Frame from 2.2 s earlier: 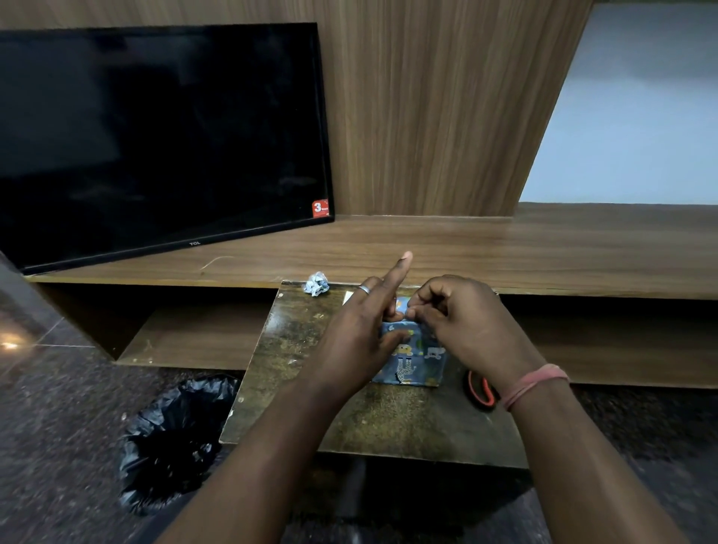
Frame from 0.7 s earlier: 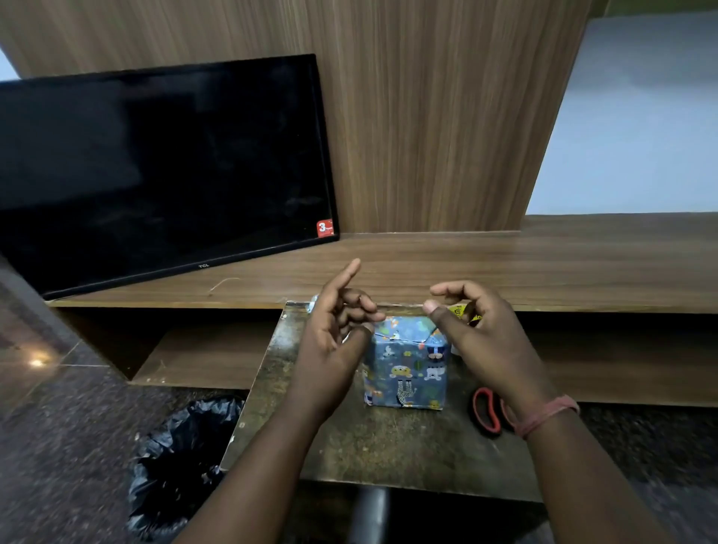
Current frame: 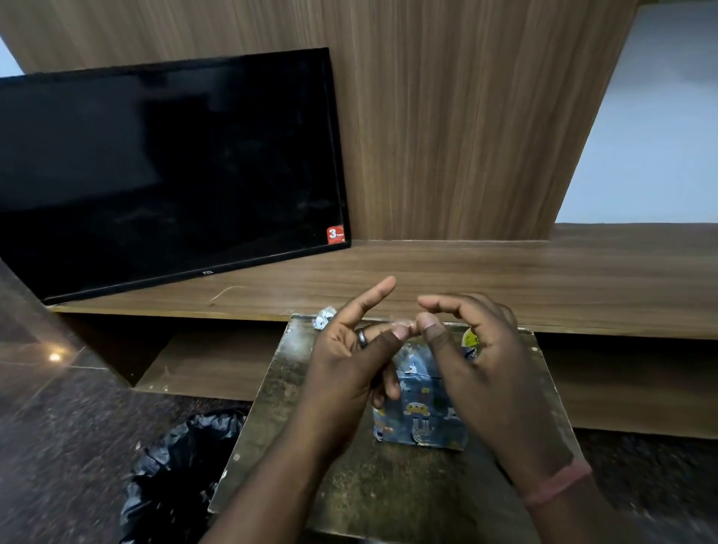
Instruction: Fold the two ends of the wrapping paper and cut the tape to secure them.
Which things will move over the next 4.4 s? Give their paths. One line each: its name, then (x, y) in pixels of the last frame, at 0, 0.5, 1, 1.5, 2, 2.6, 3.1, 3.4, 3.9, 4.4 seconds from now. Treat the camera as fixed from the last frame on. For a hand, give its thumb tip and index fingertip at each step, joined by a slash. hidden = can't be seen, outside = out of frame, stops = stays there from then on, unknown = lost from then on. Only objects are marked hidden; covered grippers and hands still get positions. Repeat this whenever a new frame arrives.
box wrapped in blue patterned paper: (420, 402) (420, 402) (420, 402) (423, 401) (412, 412) (419, 404) (420, 408) (421, 409) (426, 417) (421, 418)
small strip of clear tape: (413, 326) (413, 343) (481, 309) (414, 340) (391, 366) (406, 356) (407, 355) (406, 360) (413, 359) (400, 376)
left hand: (407, 334)/(398, 282) (416, 351)/(395, 280) (405, 371)/(390, 298) (413, 402)/(397, 356) (414, 393)/(394, 364) (371, 353)/(386, 344) (378, 369)/(385, 360) (380, 361)/(384, 359) (403, 409)/(386, 378) (406, 404)/(384, 382)
right hand: (425, 313)/(421, 302) (417, 336)/(414, 346) (485, 306)/(476, 300) (428, 335)/(419, 336) (396, 369)/(385, 361) (413, 357)/(411, 353) (414, 356)/(413, 351) (413, 359)/(409, 353) (419, 357)/(416, 351) (406, 381)/(400, 375)

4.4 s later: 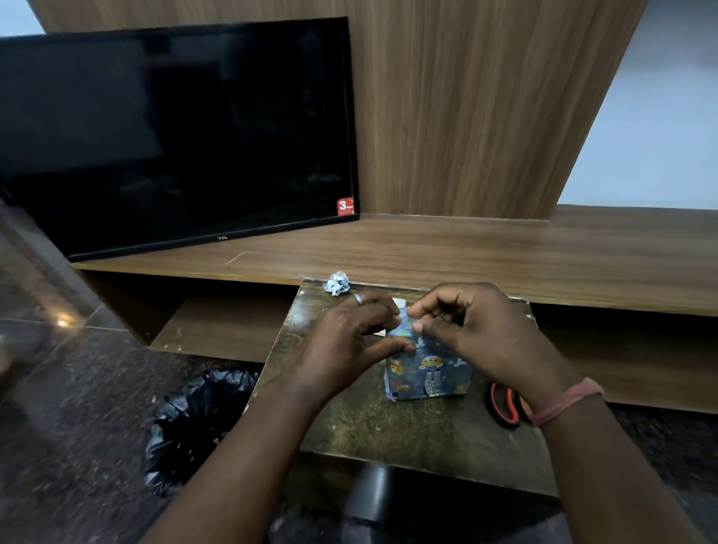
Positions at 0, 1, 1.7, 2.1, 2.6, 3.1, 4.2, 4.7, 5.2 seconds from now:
box wrapped in blue patterned paper: (425, 360) (416, 364) (416, 362) (418, 357) (421, 359) (419, 359) (447, 345) (452, 342) (457, 336)
left hand: (413, 345)/(394, 329) (407, 343)/(391, 323) (410, 340)/(393, 324) (410, 342)/(394, 324) (412, 345)/(391, 325) (414, 348)/(392, 327) (442, 348)/(436, 294) (444, 343)/(446, 305) (463, 334)/(455, 296)
right hand: (414, 325)/(410, 319) (414, 336)/(404, 327) (412, 326)/(403, 315) (408, 331)/(408, 276) (400, 328)/(411, 285) (400, 322)/(406, 292) (471, 295)/(465, 290) (462, 310)/(454, 296) (473, 302)/(451, 286)

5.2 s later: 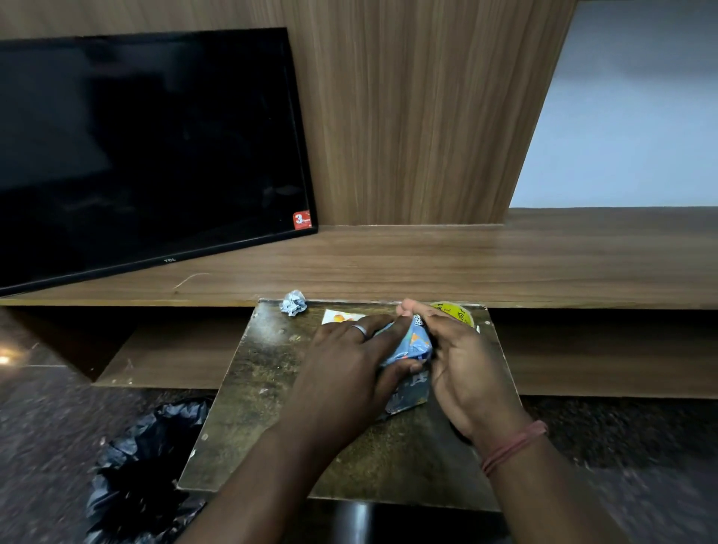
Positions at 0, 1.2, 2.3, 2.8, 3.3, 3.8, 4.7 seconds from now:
box wrapped in blue patterned paper: (406, 361) (355, 318) (358, 313) (360, 327) (374, 316) (372, 322) (363, 310)
left hand: (416, 356)/(408, 314) (308, 322)/(326, 311) (339, 295)/(340, 289) (331, 297)/(334, 298) (365, 316)/(356, 303) (325, 292)/(343, 283) (333, 315)/(350, 300)
right hand: (426, 319)/(403, 303) (392, 315)/(399, 291) (396, 350)/(368, 299) (380, 354)/(370, 289) (389, 311)/(400, 277) (407, 314)/(412, 275) (397, 340)/(398, 297)

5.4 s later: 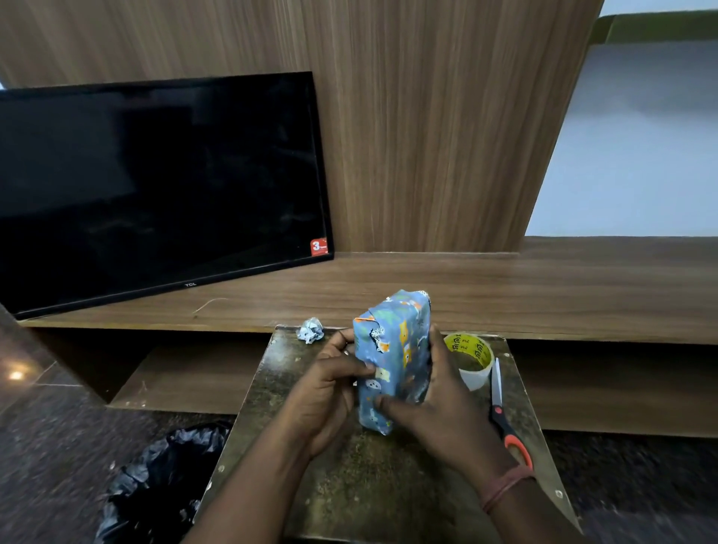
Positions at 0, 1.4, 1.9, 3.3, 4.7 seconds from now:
box wrapped in blue patterned paper: (394, 357) (421, 426) (390, 421) (387, 387) (384, 393)
left hand: (377, 376)/(382, 335) (392, 411)/(385, 423) (348, 405)/(348, 415) (337, 351)/(339, 359) (339, 359)/(365, 365)
right hand: (370, 405)/(424, 320) (431, 382)/(427, 398) (422, 376)/(427, 389) (434, 371)/(428, 348) (447, 337)/(423, 345)

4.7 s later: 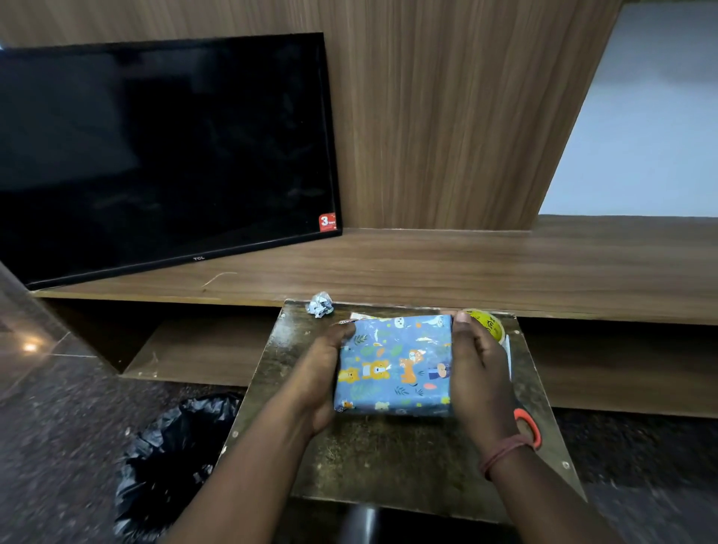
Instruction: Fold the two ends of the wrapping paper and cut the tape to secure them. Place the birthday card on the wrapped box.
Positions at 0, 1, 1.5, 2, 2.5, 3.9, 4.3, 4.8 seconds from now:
box wrapped in blue patterned paper: (395, 366) (397, 408) stops
white birthday card with gold balloons: (362, 317) (362, 317) (337, 326) (348, 299) (388, 332) (397, 378) (395, 385) (394, 389)
left hand: (351, 332)/(377, 339) (328, 327)/(339, 335) (347, 316)/(357, 328) (347, 314)/(356, 295) (363, 335)/(363, 322) (364, 390)/(361, 374) (365, 389)/(364, 378) (363, 390)/(358, 376)
right hand: (462, 311)/(437, 319) (406, 335)/(400, 340) (352, 329)/(361, 333) (355, 304)/(378, 284) (417, 333)/(419, 327) (418, 385)/(424, 371) (410, 388)/(433, 390) (406, 390)/(429, 382)

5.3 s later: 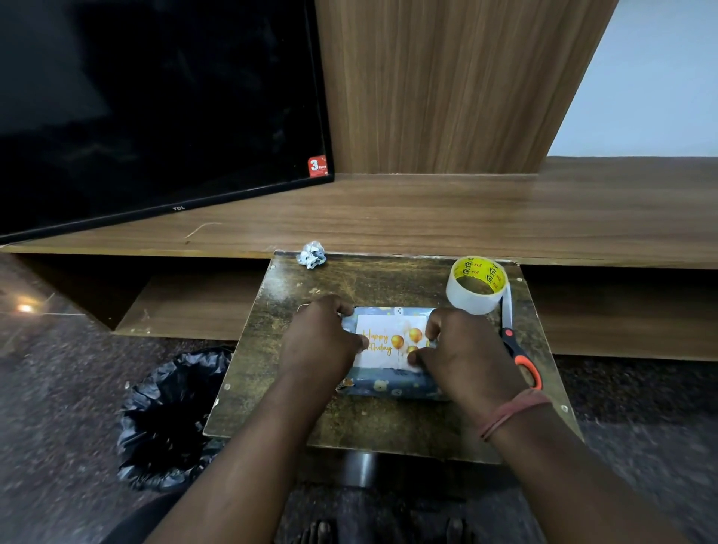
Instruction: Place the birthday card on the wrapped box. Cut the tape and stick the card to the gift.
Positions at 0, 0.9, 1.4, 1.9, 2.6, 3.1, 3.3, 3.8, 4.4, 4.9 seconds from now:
roll of clear tape with yellow core: (477, 285) (475, 287) (422, 264) (408, 260) (414, 260) (400, 267) (397, 266) (389, 266) (397, 275) (392, 279)
left hand: (368, 339)/(352, 310) (339, 317)/(349, 306) (382, 279)/(385, 274) (384, 285)/(390, 268) (388, 290)/(404, 279) (396, 270)/(397, 273) (395, 264)/(396, 275) (382, 273)/(394, 265) (400, 295)/(415, 275) (399, 295)/(410, 278)
right hand: (410, 350)/(426, 338) (482, 312)/(463, 291) (440, 278)/(439, 267) (399, 289)/(418, 273) (420, 279)/(428, 275) (410, 305)/(428, 307) (409, 308)/(428, 309) (401, 277)/(412, 263) (421, 267)/(415, 265) (420, 274)/(418, 281)

